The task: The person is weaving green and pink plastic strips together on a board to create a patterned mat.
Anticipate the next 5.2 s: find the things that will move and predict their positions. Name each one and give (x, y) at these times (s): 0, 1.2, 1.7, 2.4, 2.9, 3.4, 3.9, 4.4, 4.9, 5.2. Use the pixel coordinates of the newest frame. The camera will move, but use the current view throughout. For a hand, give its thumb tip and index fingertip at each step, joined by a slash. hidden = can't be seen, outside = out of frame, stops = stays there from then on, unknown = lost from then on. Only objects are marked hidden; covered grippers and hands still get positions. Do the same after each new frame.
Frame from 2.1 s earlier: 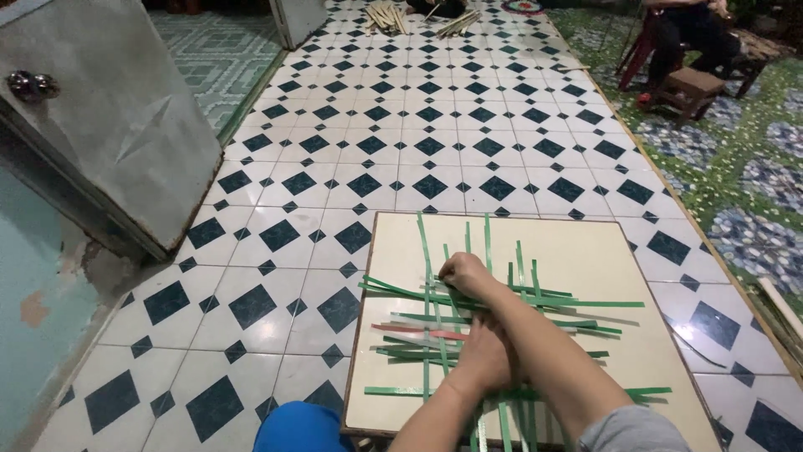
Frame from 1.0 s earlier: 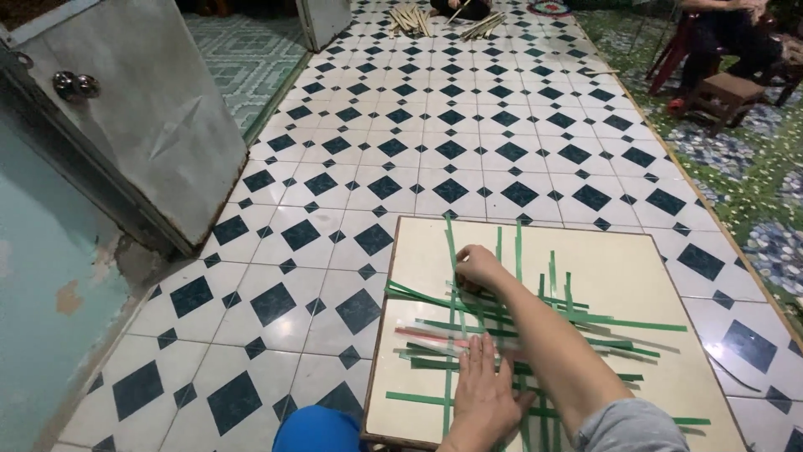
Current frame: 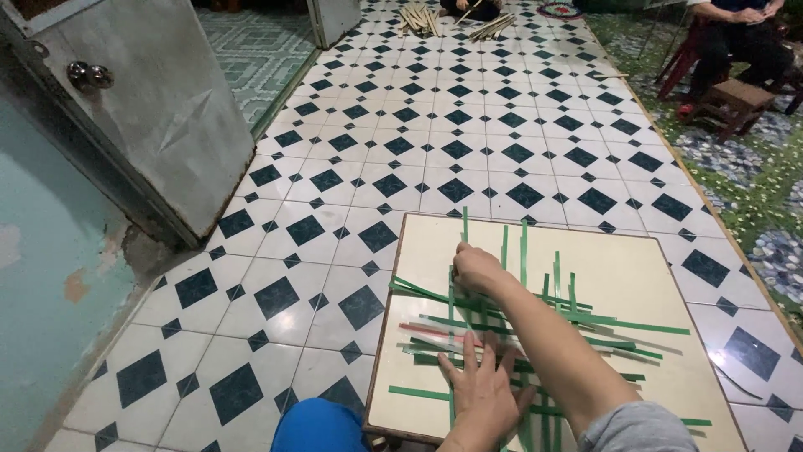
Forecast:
left hand: (537, 381)/(514, 349) (537, 388)/(514, 357) (542, 385)/(514, 342) (527, 382)/(509, 344) (532, 383)/(513, 343) (531, 382)/(512, 342) (505, 360)/(475, 320) (504, 353)/(464, 313) stops
right hand: (458, 277)/(459, 276) (455, 282)/(459, 284) (601, 291)/(584, 286) (541, 309)/(532, 286) (543, 300)/(538, 302) (549, 291)/(534, 293) (538, 296)/(530, 291) (538, 276)/(532, 271) (485, 279)/(479, 284) (481, 286)/(478, 282)

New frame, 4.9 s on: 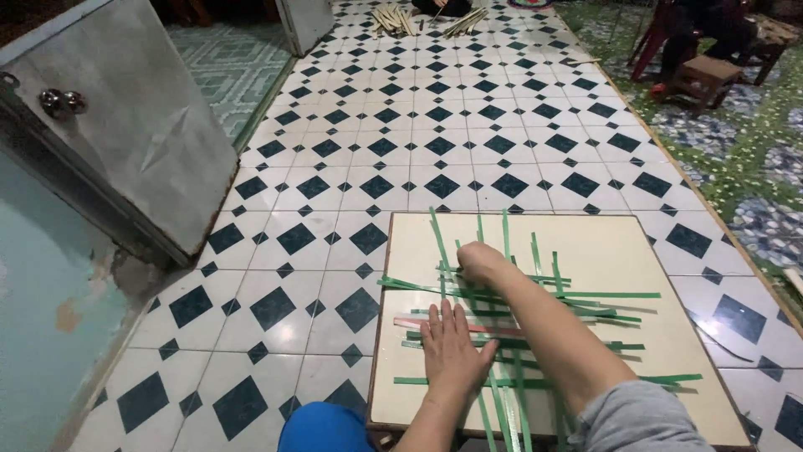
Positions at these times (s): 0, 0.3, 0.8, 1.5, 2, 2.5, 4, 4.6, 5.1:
right hand: (473, 270)/(468, 275) (470, 278)/(467, 274) (473, 269)/(469, 269) (475, 277)/(467, 280) (468, 274)/(465, 271) (448, 272)/(443, 269) (478, 280)/(470, 279) (455, 286)/(450, 288) (531, 291)/(522, 278)

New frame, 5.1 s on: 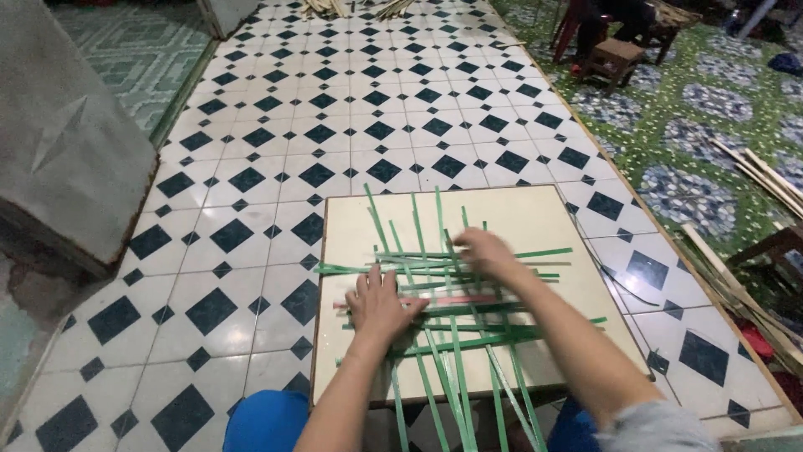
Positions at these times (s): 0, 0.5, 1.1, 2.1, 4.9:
left hand: (424, 299)/(393, 274) (427, 293)/(402, 259) (431, 299)/(404, 269) (475, 411)/(461, 373) (490, 429)/(477, 367)
right hand: (462, 260)/(453, 248) (494, 294)/(487, 278) (492, 291)/(486, 284) (472, 386)/(468, 363) outside

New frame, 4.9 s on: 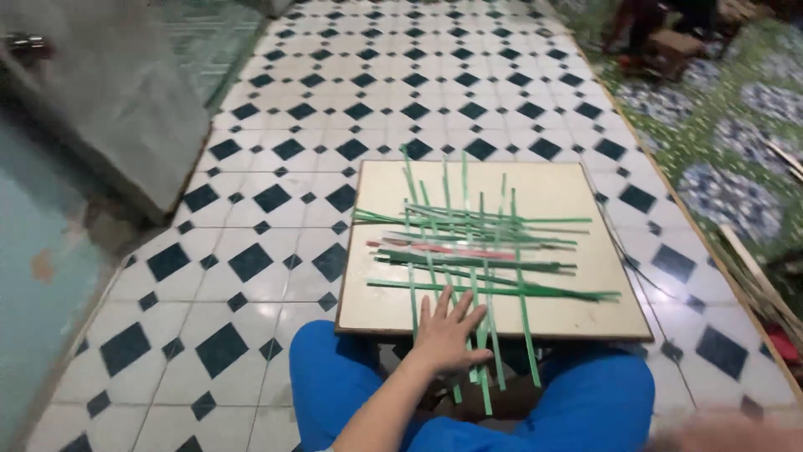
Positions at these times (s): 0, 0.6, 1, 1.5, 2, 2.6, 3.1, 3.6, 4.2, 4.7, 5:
left hand: (491, 353)/(485, 304) (488, 350)/(484, 305) (490, 347)/(490, 302) (487, 341)/(494, 320) (481, 357)/(493, 303) (479, 361)/(483, 303) (473, 337)/(476, 313) (473, 338)/(477, 310) (483, 341)/(485, 307) stops
right hand: (639, 372)/(641, 409) (509, 281)/(508, 279) (507, 284)/(512, 275) (509, 287)/(512, 268) (491, 320)/(490, 306) (488, 319)/(483, 301) (489, 328)/(493, 317) (482, 336)/(493, 325) (492, 324)/(490, 306) (486, 324)/(485, 300) (493, 314)/(491, 296)

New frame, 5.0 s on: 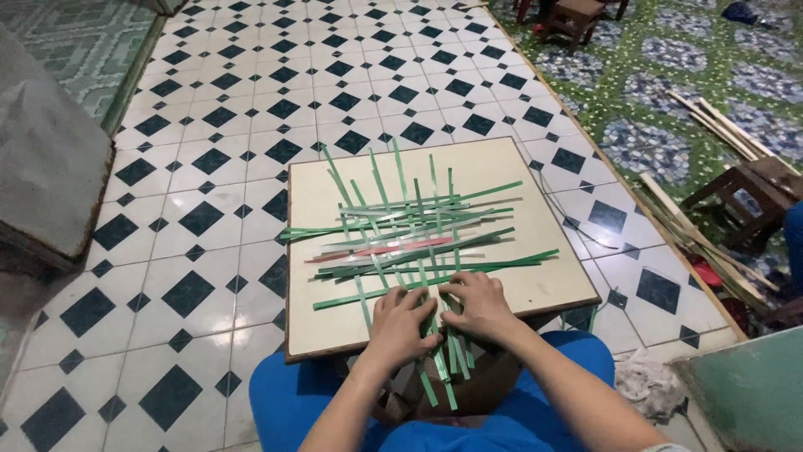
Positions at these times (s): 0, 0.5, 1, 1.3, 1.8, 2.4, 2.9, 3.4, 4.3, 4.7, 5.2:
left hand: (438, 338)/(431, 303) (442, 326)/(418, 280) (440, 325)/(421, 278) (440, 323)/(419, 278) (440, 324)/(420, 277) (442, 322)/(420, 274) (447, 313)/(414, 272) (439, 313)/(417, 274) (445, 305)/(424, 272) stops
right hand: (445, 309)/(441, 290) (427, 273)/(427, 262) (434, 276)/(427, 264) (424, 273)/(420, 265) (425, 269)/(423, 256) (428, 267)/(422, 254) (419, 253)/(422, 251) (427, 251)/(428, 249) (439, 247)/(434, 239) (438, 257)/(437, 249) (441, 261)/(439, 258)

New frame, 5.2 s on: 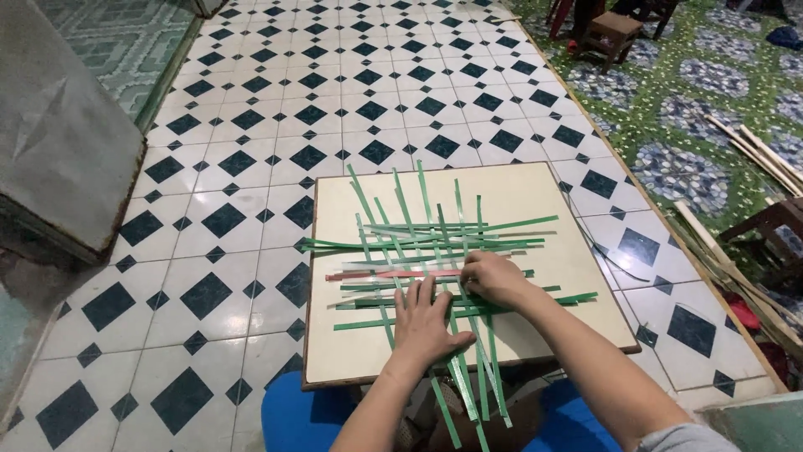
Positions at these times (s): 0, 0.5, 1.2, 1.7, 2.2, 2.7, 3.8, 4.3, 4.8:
left hand: (474, 336)/(451, 298) (471, 335)/(449, 302) (474, 336)/(450, 301) (475, 334)/(451, 301) (478, 336)/(453, 301) (448, 330)/(444, 308) (472, 334)/(479, 319) (468, 338)/(486, 318) (472, 351)/(481, 315)
right hand: (467, 287)/(465, 284) (467, 278)/(467, 275) (466, 275)/(461, 273) (467, 275)/(463, 271) (464, 273)/(463, 271) (503, 351)/(499, 339) (492, 338)/(494, 335) (507, 413)/(506, 427) (496, 413)/(489, 426)

